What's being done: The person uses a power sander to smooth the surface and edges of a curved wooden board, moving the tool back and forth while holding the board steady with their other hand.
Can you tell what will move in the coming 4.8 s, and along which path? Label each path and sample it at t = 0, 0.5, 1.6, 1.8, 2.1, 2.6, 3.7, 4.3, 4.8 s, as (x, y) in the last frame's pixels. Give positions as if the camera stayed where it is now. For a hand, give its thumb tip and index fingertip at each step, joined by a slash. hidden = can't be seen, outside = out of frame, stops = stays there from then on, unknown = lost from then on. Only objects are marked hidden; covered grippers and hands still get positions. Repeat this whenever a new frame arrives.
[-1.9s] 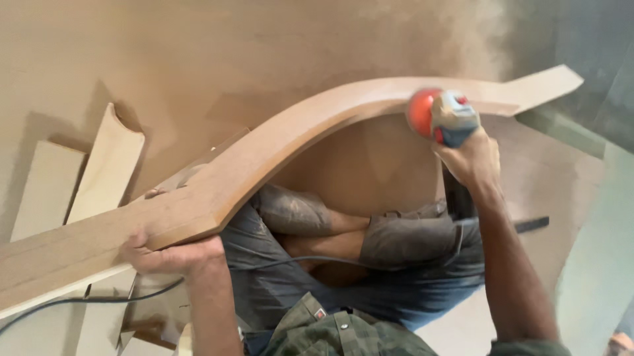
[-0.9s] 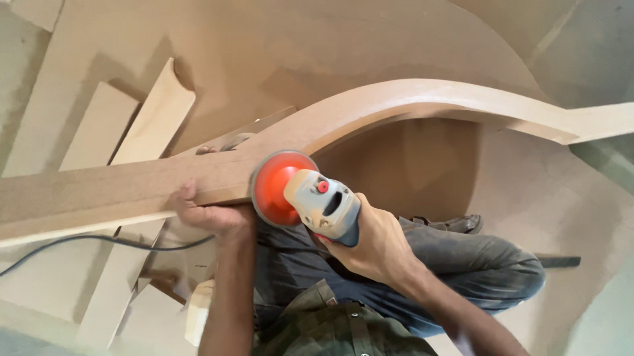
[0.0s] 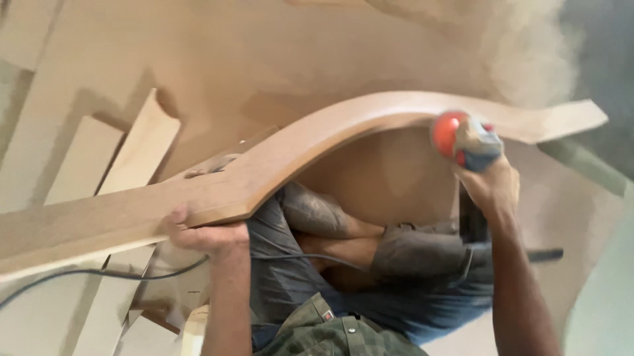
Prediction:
curved wooden board: (352, 114) (343, 103) (355, 109) (353, 109) (364, 107) (361, 112) (351, 110) (351, 113) (357, 111)
power sander with orange disc: (475, 150) (374, 181) (320, 203) (314, 206) (351, 175) (471, 143) (350, 202) (314, 214) (397, 158)
left hand: (177, 208)/(187, 175) (172, 187)/(187, 158) (174, 190)/(192, 162) (173, 194)/(192, 164) (172, 200)/(181, 169) (170, 205)/(178, 174) (178, 195)/(184, 167) (176, 200)/(190, 166) (179, 208)/(184, 176)
right hand: (455, 166)/(482, 154) (358, 213)/(368, 181) (315, 234)/(330, 190) (312, 237)/(329, 197) (345, 202)/(365, 170) (451, 162)/(473, 151) (337, 231)/(349, 191) (311, 243)/(328, 208) (388, 180)/(403, 156)

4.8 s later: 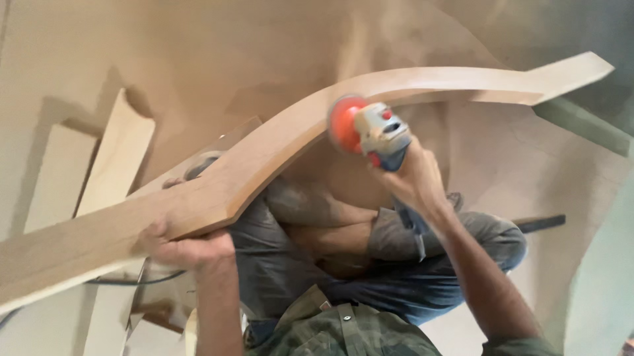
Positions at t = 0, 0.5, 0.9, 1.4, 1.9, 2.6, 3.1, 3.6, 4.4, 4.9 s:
curved wooden board: (335, 96) (334, 104) (323, 93) (303, 103) (278, 114) (300, 104) (314, 106) (323, 96) (265, 114) (250, 143)
power sander with orange disc: (382, 140) (478, 134) (460, 163) (466, 194) (470, 195) (468, 200) (475, 203) (496, 213) (482, 204) (457, 187)
left hand: (155, 221)/(160, 187) (150, 228)/(157, 194) (138, 205)/(143, 185) (108, 214)/(107, 189) (71, 230)/(63, 205) (123, 255)/(116, 234) (187, 282)/(161, 287) (298, 156)/(279, 95) (236, 226)/(189, 174) outside
right hand: (375, 165)/(389, 137) (455, 151)/(473, 134) (446, 165)/(445, 159) (455, 194)/(448, 183) (462, 196)/(455, 189) (460, 201)/(455, 192) (468, 202)/(463, 193) (488, 212)/(483, 203) (476, 203)/(471, 198) (449, 191)/(444, 177)

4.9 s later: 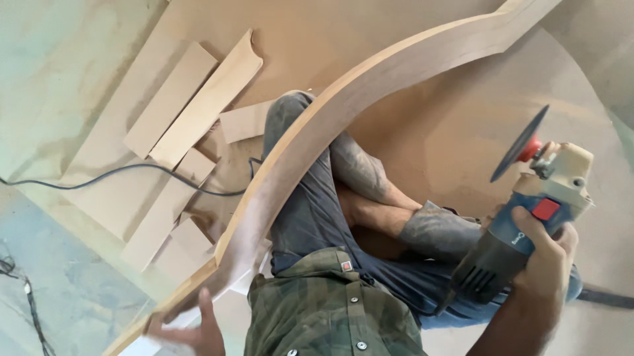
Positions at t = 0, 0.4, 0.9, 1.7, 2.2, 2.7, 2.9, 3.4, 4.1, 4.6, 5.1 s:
curved wooden board: (332, 111) (330, 110) (363, 21) (318, 62) (317, 64) (327, 62) (330, 59) (353, 56) (367, 67) (361, 53) (360, 70)
power sander with orange disc: (530, 213) (520, 203) (519, 199) (375, 193) (341, 201) (358, 187) (339, 209) (389, 131) (545, 109) (555, 184) (572, 229)
left hand: (205, 292)/(161, 304) (184, 291)/(196, 270) (227, 204)/(204, 186) (198, 231)/(183, 197) (199, 232)/(181, 198) (203, 231)/(187, 198) (205, 233)/(188, 200) (200, 247)/(192, 217) (209, 252)/(201, 222) (323, 195)/(300, 179) (319, 129)/(333, 59)
right hand: (519, 213)/(517, 200) (508, 205)/(508, 193) (498, 207)/(504, 191) (367, 227)/(379, 177) (337, 234)/(352, 196) (351, 218)/(362, 173) (341, 240)/(357, 197) (380, 162)/(402, 123) (514, 128)/(532, 106) (542, 183)/(545, 173) (554, 222)/(557, 214)

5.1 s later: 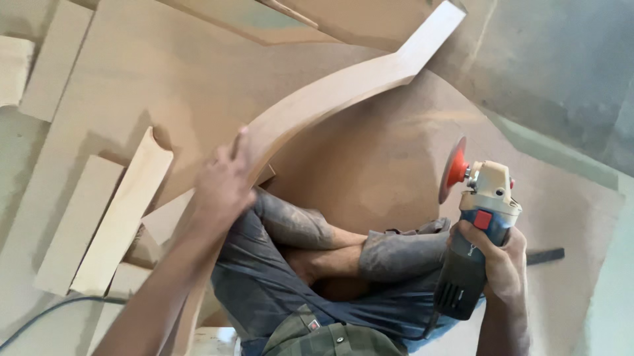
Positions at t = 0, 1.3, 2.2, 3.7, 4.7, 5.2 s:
curved wooden board: (267, 133) (274, 221) (261, 232) (268, 226) (261, 226) (260, 229)
power sander with orange disc: (478, 225) (379, 188) (346, 219) (435, 146) (373, 189) (451, 146)
left hand: (245, 193)/(240, 126) (244, 339)/(217, 264) (249, 336)/(217, 259) (254, 332)/(227, 256) (251, 329)/(228, 251) (246, 329)/(226, 252)
right hand: (464, 224)/(465, 215) (373, 213)/(399, 188) (347, 245)/(370, 218) (425, 173)/(449, 157) (371, 215)/(389, 184) (435, 166)/(450, 144)

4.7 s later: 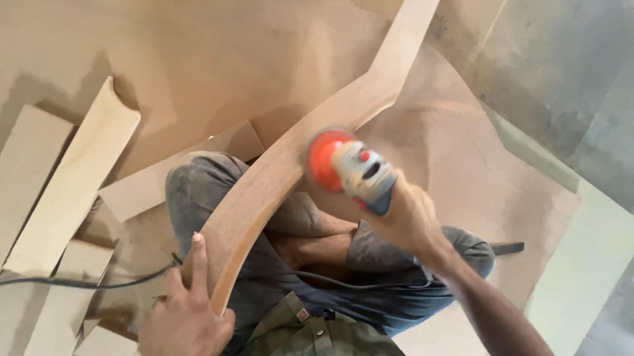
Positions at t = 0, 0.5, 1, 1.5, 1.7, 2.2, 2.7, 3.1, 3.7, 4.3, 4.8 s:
curved wooden board: (244, 210) (243, 213) (241, 210) (254, 206) (254, 202) stops
power sander with orange disc: (365, 178) (440, 140) (339, 209) (406, 144) (447, 125) (429, 190) (359, 215) (337, 218) (447, 138) (350, 220) (334, 227)
left hand: (225, 316)/(199, 233) (219, 316)/(198, 234) (222, 315)/(195, 232) (231, 313)/(203, 235) (228, 313)/(205, 231) (230, 302)/(203, 218) (227, 296)/(205, 210) (230, 302)/(209, 213) (234, 298)/(211, 213) (231, 291)/(215, 203) (236, 292)/(218, 204)
right hand: (361, 204)/(381, 174) (423, 159)/(439, 138) (337, 236)/(356, 205) (396, 170)/(407, 148) (427, 149)/(443, 133) (405, 213)/(423, 187) (349, 244)/(364, 205) (336, 247)/(356, 215) (430, 159)/(446, 142) (344, 251)/(362, 214) (336, 258)/(352, 220)

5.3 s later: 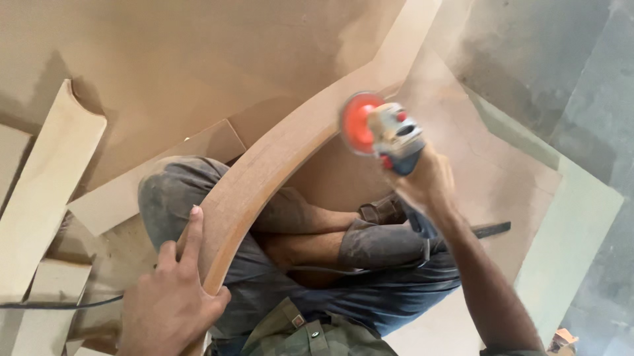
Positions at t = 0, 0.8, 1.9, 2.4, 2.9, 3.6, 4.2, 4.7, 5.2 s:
curved wooden board: (243, 190) (240, 188) (249, 186) (244, 183) (247, 184) (241, 168) (235, 165) (227, 162) (216, 161)
power sander with orange disc: (396, 140) (334, 200) (443, 143) (338, 202) (352, 173) (417, 169) (399, 194) (405, 199) (401, 199)
left hand: (225, 293)/(195, 208) (224, 289)/(197, 202) (228, 290)/(198, 204) (226, 283)/(200, 197) (231, 287)/(202, 200) (217, 270)/(193, 184) (198, 250)/(195, 194) (191, 265)/(164, 191) (200, 245)/(153, 186)
right hand: (387, 167)/(402, 145) (332, 232)/(351, 201) (423, 160)/(442, 137) (335, 232)/(353, 197) (348, 199)/(368, 172) (398, 183)/(411, 161) (381, 213)/(390, 189) (385, 214)/(395, 190) (380, 220)/(393, 190)

